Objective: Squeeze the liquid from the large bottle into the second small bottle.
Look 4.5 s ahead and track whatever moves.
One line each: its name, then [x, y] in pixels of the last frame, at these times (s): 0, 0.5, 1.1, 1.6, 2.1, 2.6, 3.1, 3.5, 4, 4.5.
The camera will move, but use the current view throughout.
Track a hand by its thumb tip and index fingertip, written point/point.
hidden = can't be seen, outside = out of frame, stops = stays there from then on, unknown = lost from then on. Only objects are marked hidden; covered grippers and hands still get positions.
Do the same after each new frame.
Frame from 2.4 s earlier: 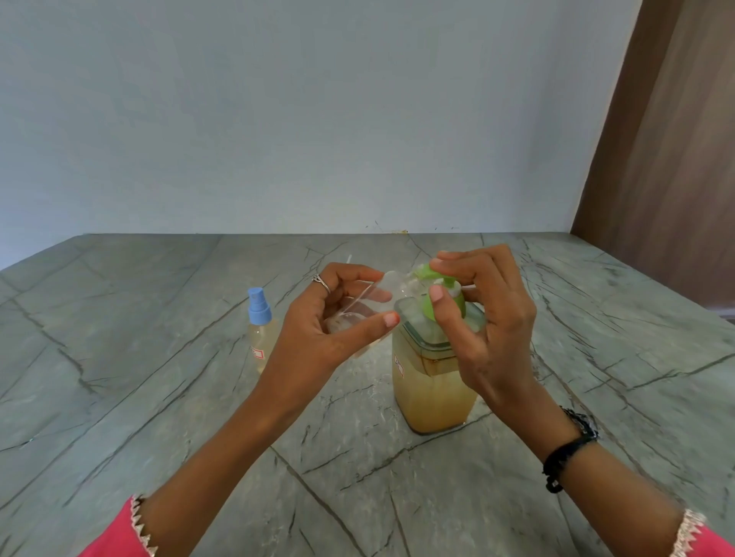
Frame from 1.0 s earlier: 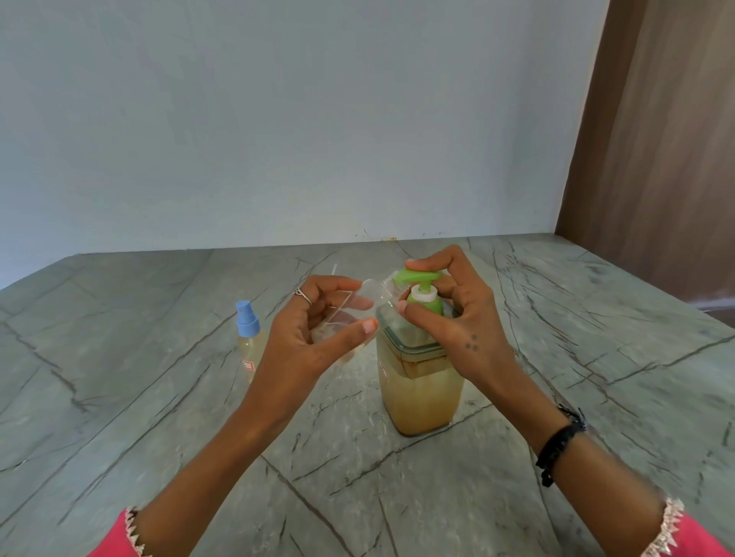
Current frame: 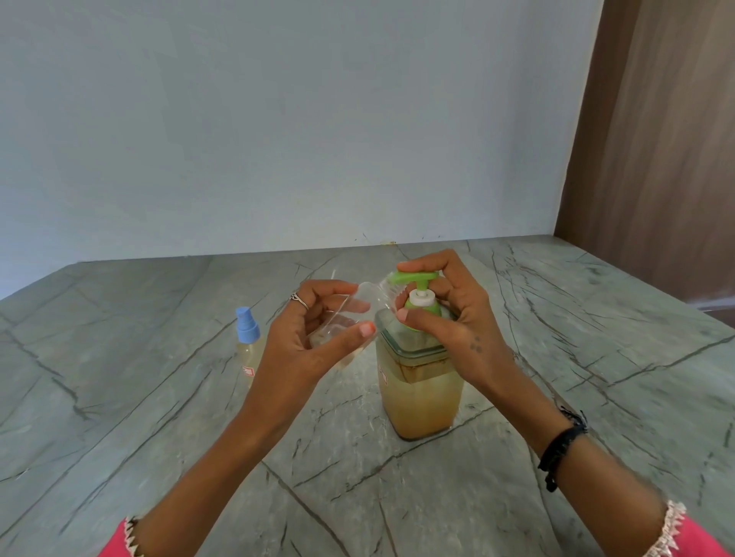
right hand: [395, 311]/[399, 275] [387, 320]/[394, 285] [393, 315]/[403, 276] [395, 307]/[397, 290] [401, 301]/[407, 281] [398, 307]/[408, 263] [399, 306]/[403, 292] [403, 299]/[406, 254] [417, 285]/[407, 274] [412, 312]/[408, 265]

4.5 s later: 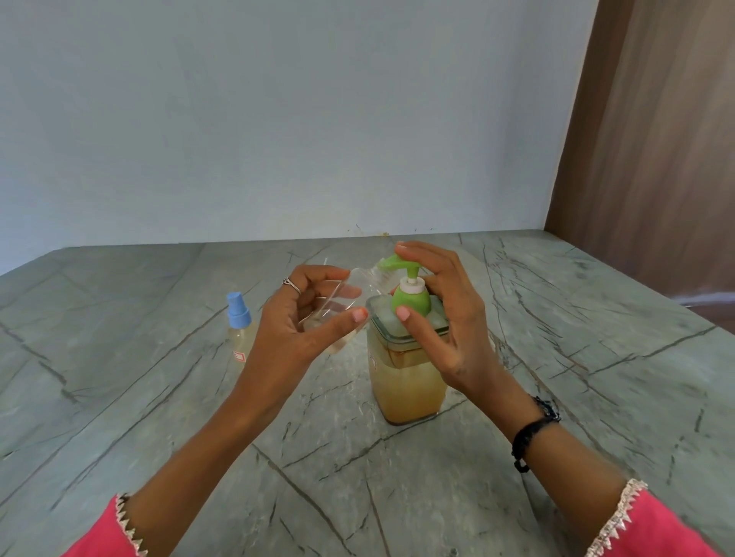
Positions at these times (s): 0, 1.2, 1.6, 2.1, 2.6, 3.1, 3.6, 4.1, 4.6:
right hand: [402, 298]/[399, 252] [400, 280]/[398, 255] [408, 278]/[400, 260] [399, 287]/[398, 254] [409, 277]/[398, 261] stops

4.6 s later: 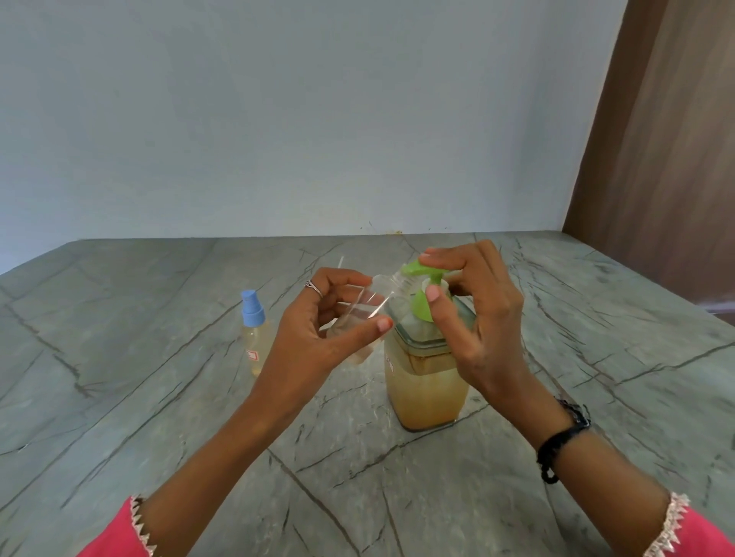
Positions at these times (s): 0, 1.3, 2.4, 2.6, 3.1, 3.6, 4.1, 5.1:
right hand: [432, 280]/[421, 260] [438, 275]/[420, 254] [406, 302]/[427, 248] [410, 305]/[414, 274] [407, 307]/[410, 274] [409, 308]/[410, 274] [414, 304]/[417, 278] [407, 307]/[418, 264]

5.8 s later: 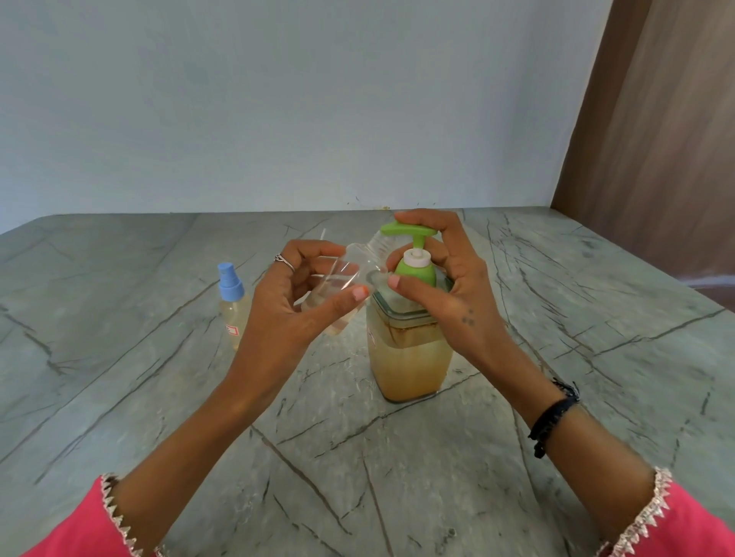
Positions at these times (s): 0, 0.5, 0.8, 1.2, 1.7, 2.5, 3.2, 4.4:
right hand: [389, 275]/[392, 239] [391, 275]/[395, 235] [391, 274]/[402, 241] [391, 271]/[397, 218] [400, 210]/[374, 248] [400, 223]/[392, 228] [434, 208]/[411, 208] [388, 276]/[389, 233]

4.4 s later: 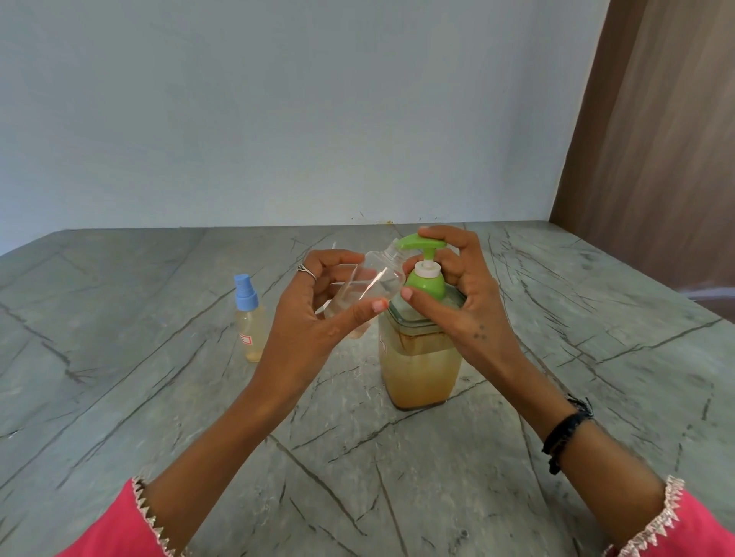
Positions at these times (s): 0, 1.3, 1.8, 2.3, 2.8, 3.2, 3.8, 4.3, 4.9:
right hand: [399, 285]/[400, 245] [406, 277]/[415, 225] [407, 275]/[416, 246] [407, 278]/[417, 228] [397, 283]/[415, 230] [400, 288]/[418, 254] [397, 289]/[403, 246] [397, 281]/[413, 245] [400, 283]/[407, 249]

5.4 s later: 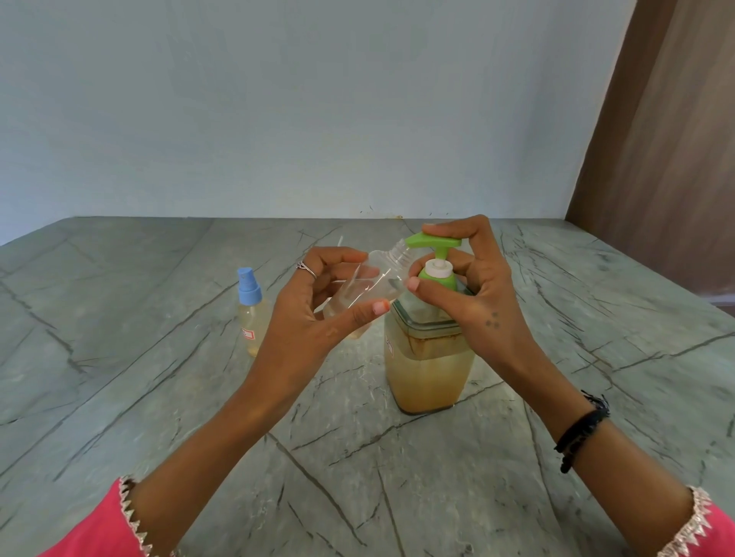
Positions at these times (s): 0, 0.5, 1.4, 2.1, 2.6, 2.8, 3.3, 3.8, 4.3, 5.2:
right hand: [407, 278]/[425, 237] [406, 278]/[426, 242] [415, 287]/[420, 245] [414, 285]/[411, 261] [409, 289]/[427, 232] [413, 291]/[417, 257] [411, 283]/[432, 251] [412, 288]/[421, 236] [415, 284]/[429, 240] [412, 290]/[431, 209]

